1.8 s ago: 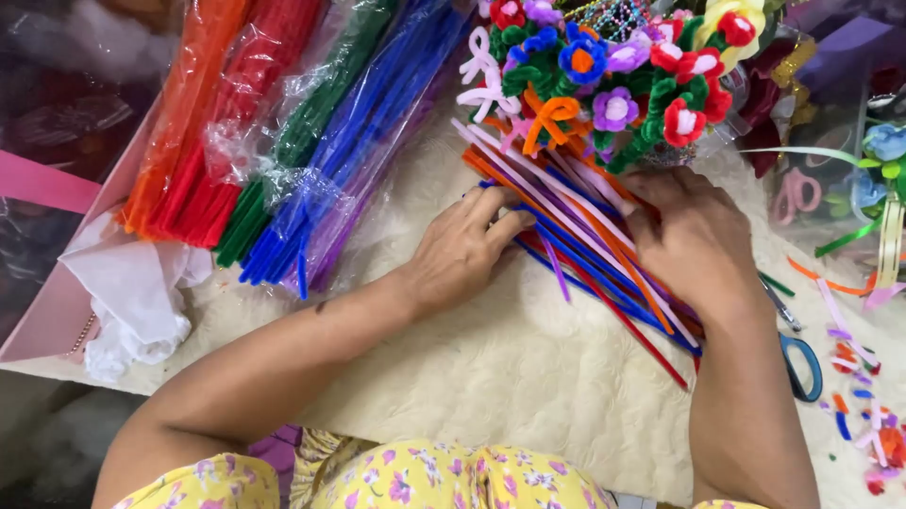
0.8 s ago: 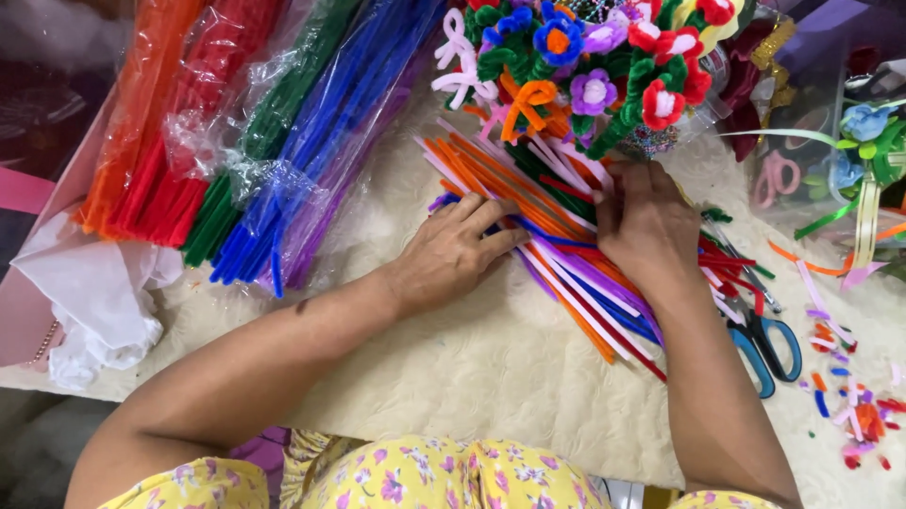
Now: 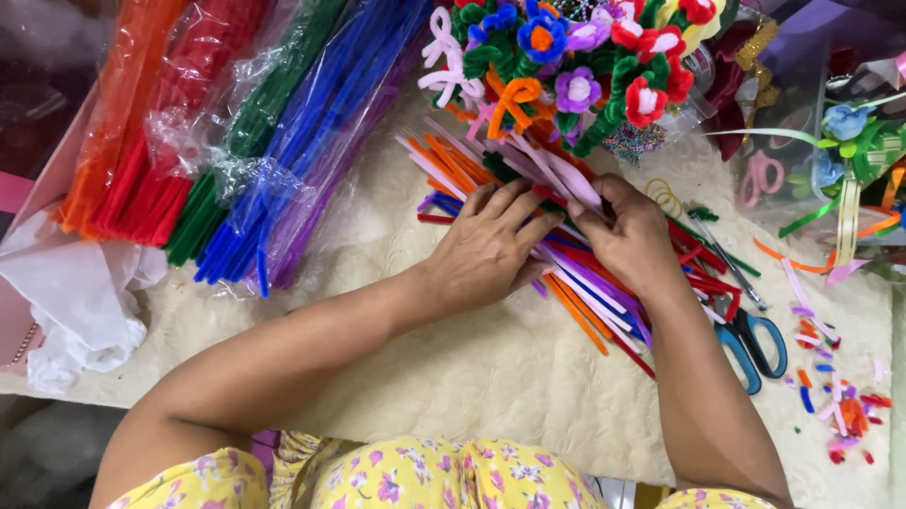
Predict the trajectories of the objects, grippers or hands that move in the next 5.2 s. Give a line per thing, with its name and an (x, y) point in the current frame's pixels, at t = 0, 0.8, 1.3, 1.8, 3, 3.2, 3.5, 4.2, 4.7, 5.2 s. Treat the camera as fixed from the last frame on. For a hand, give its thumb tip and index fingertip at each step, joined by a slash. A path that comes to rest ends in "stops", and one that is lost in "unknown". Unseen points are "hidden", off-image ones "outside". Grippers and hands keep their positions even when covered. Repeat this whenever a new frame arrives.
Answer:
pile of mixed-color pipe cleaners: (566, 247) (563, 243) (562, 241) (558, 239) (560, 241) (568, 251) (575, 250) (577, 230) (586, 241) (586, 241)
bunch of light pink pipe cleaners: (583, 195) (582, 197) (583, 193) (577, 207) (595, 215) (616, 236) (610, 208) (588, 261) (479, 260) (444, 250)
left hand: (542, 269)/(555, 217) (547, 259)/(548, 213) (539, 261)/(541, 216) (538, 263)/(540, 218) (537, 218)/(522, 220) (535, 217)/(529, 209) (572, 276)/(574, 223) (574, 307)/(596, 225) (477, 205)/(497, 202) (437, 203)/(451, 198)
right hand: (570, 210)/(581, 199) (562, 213)/(567, 201) (568, 209)/(573, 209) (569, 230)/(579, 216) (610, 222)/(598, 224) (648, 234)/(626, 229) (612, 208)/(611, 210) (641, 280)/(597, 251) (497, 317)/(476, 287) (480, 339)/(457, 315)

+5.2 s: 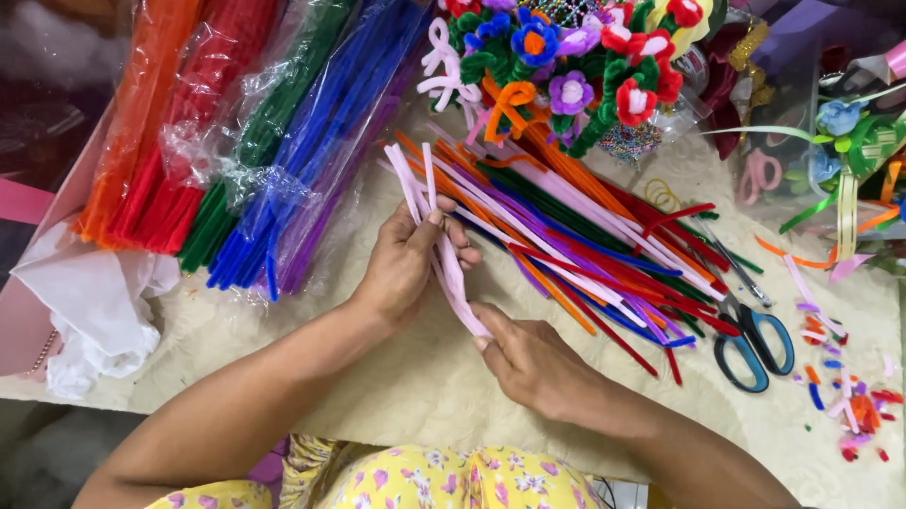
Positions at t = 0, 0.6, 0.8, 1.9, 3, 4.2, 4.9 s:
pile of mixed-color pipe cleaners: (580, 243) (565, 237) (562, 229) (558, 237) stops
bunch of light pink pipe cleaners: (446, 254) (496, 260) (495, 256) (490, 230) (498, 250) (518, 274) (518, 274)
bunch of orange pipe cleaners: (578, 173) (562, 162) (564, 163) (553, 284) (424, 281) (478, 249) (463, 271)
single orange pipe cleaner: hidden hidden hidden hidden hidden (543, 273) (584, 255)
left hand: (438, 209)/(452, 204) (472, 225)/(468, 246) (475, 230)/(469, 271) (541, 271)/(556, 252) (464, 239)/(471, 255) (512, 226)/(493, 246) (492, 214)/(491, 172)
right hand: (484, 341)/(460, 319) (583, 182)/(595, 163) (583, 188)/(592, 164) (585, 307)/(581, 297) (527, 250)/(516, 230) (603, 205)/(591, 214) (662, 193)/(649, 194)

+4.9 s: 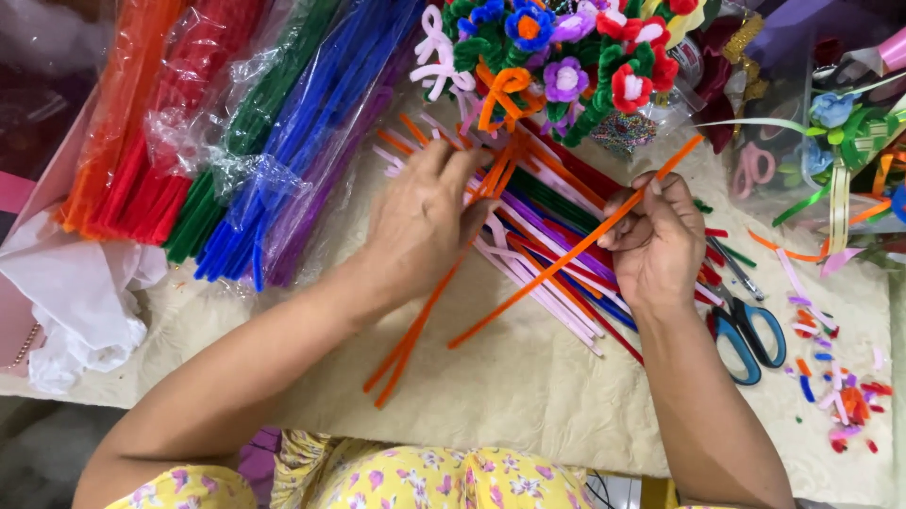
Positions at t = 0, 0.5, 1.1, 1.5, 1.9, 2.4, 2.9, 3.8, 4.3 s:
pile of mixed-color pipe cleaners: (559, 229) (559, 229) (559, 229) (559, 229) (559, 229) (559, 229) (559, 229) (559, 229) (587, 237)
bunch of orange pipe cleaners: (456, 257) (461, 231) stops
single orange pipe cleaner: (578, 247) (582, 233) (572, 227) (577, 239) (559, 204) (553, 211) (537, 219) (556, 251) (565, 225)
black and clear pen: (733, 264) (733, 264) (733, 264) (733, 264) (733, 264) (747, 248) (761, 231) (509, 262) (500, 242)
left hand: (486, 205)/(484, 161) (496, 300)/(504, 289) (496, 282)/(508, 293) (494, 281)/(506, 288) (479, 269)/(498, 277) (479, 270)/(500, 278) (480, 270)/(499, 276) (503, 263)/(521, 257) (493, 246)/(513, 241)
right hand: (656, 184)/(643, 185) (662, 181)/(645, 181) (579, 245)/(576, 224) (578, 237)/(566, 225) (739, 190)/(753, 170) (743, 268)/(735, 239) (774, 271)/(781, 249) (656, 254)/(641, 245) (690, 230)/(681, 222)

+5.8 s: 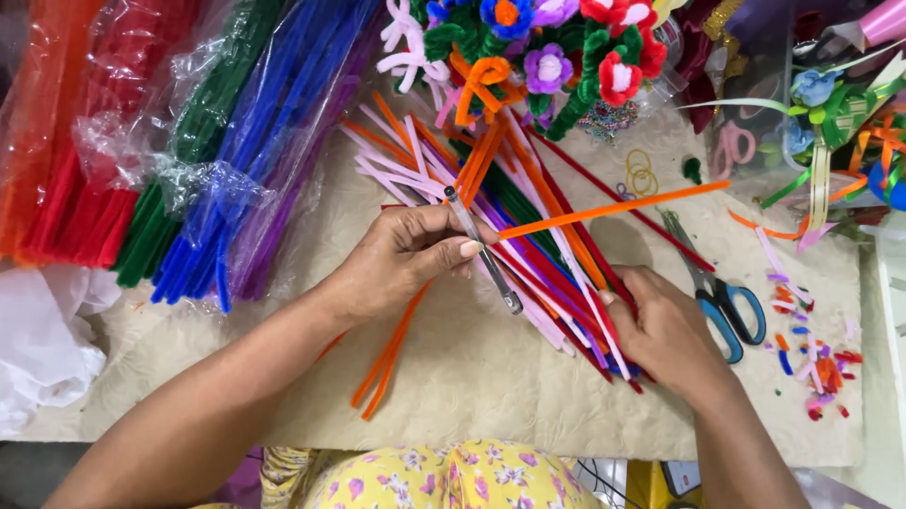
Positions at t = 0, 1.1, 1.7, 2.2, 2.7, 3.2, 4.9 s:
pile of mixed-color pipe cleaners: (545, 247) (525, 221) stops
single orange pipe cleaner: (538, 226) (535, 225) (534, 223) (529, 226) (542, 232) (677, 220) (636, 232)
black and clear pen: (483, 250) (481, 250) (481, 250) (481, 250) (489, 261) (471, 235) (501, 280)
left hand: (476, 246)/(490, 239) (475, 248)/(482, 255) (472, 248)/(494, 235) (475, 248)/(495, 238) (479, 256)/(500, 252) (463, 219)/(477, 224) (491, 271)/(490, 260)
right hand: (608, 306)/(606, 281) (684, 268)/(696, 228) (717, 245)/(732, 220) (670, 203)/(675, 198) (565, 245)/(547, 208) (656, 216)/(641, 207) (574, 259)/(544, 237)

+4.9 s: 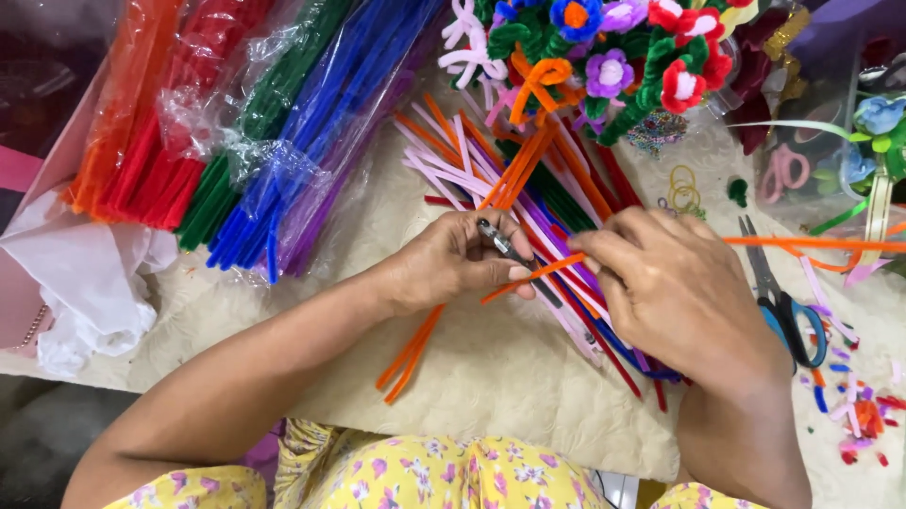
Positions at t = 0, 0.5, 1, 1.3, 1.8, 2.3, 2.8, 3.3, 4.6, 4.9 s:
single orange pipe cleaner: (679, 243) (637, 222) (636, 226) (645, 241) (638, 289) (668, 288) (660, 275) (642, 265) (577, 275) (576, 277)
black and clear pen: (535, 280) (535, 273) (541, 282) (542, 277) (546, 273) (549, 285) (547, 296) (550, 303) (528, 228) (528, 232)
left hand: (526, 269)/(527, 259) (527, 272)/(529, 247) (528, 278)/(531, 262) (529, 273)/(532, 259) (534, 279)/(541, 256) (527, 269)/(536, 249) (529, 271)/(536, 251) (536, 298)/(533, 257) (523, 235)/(527, 211) (518, 239)/(527, 212)

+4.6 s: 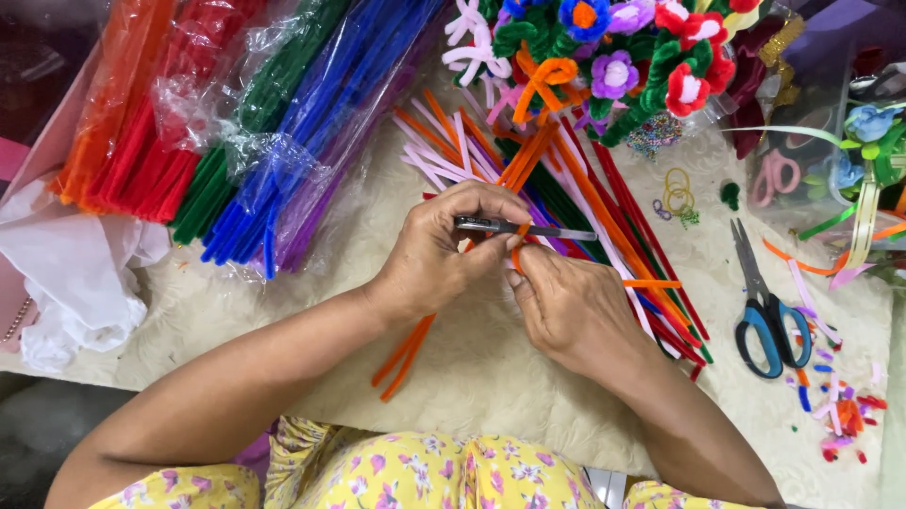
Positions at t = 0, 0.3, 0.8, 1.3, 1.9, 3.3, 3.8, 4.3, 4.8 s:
single orange pipe cleaner: (573, 276) (573, 278) (561, 263) (540, 262) (520, 249) (537, 260) (527, 226) (542, 265) (535, 230)
black and clear pen: (527, 229) (526, 233) (547, 281) (551, 277) (523, 228) (535, 262) (526, 224) (540, 265) (535, 230)
left hand: (522, 236)/(526, 212) (516, 239)/(526, 213) (531, 279)/(540, 242) (529, 278)/(530, 246) (514, 233)/(509, 212) (521, 262)/(516, 229) (514, 228)/(499, 196) (523, 264)/(515, 219) (512, 229)/(487, 183)
right hand: (522, 277)/(527, 284) (528, 279)/(521, 275) (566, 251)/(562, 264) (541, 252)/(525, 263) (534, 290)/(539, 302) (568, 255)/(565, 281) (526, 262)/(505, 274) (577, 250)/(568, 279) (542, 258)/(505, 265)

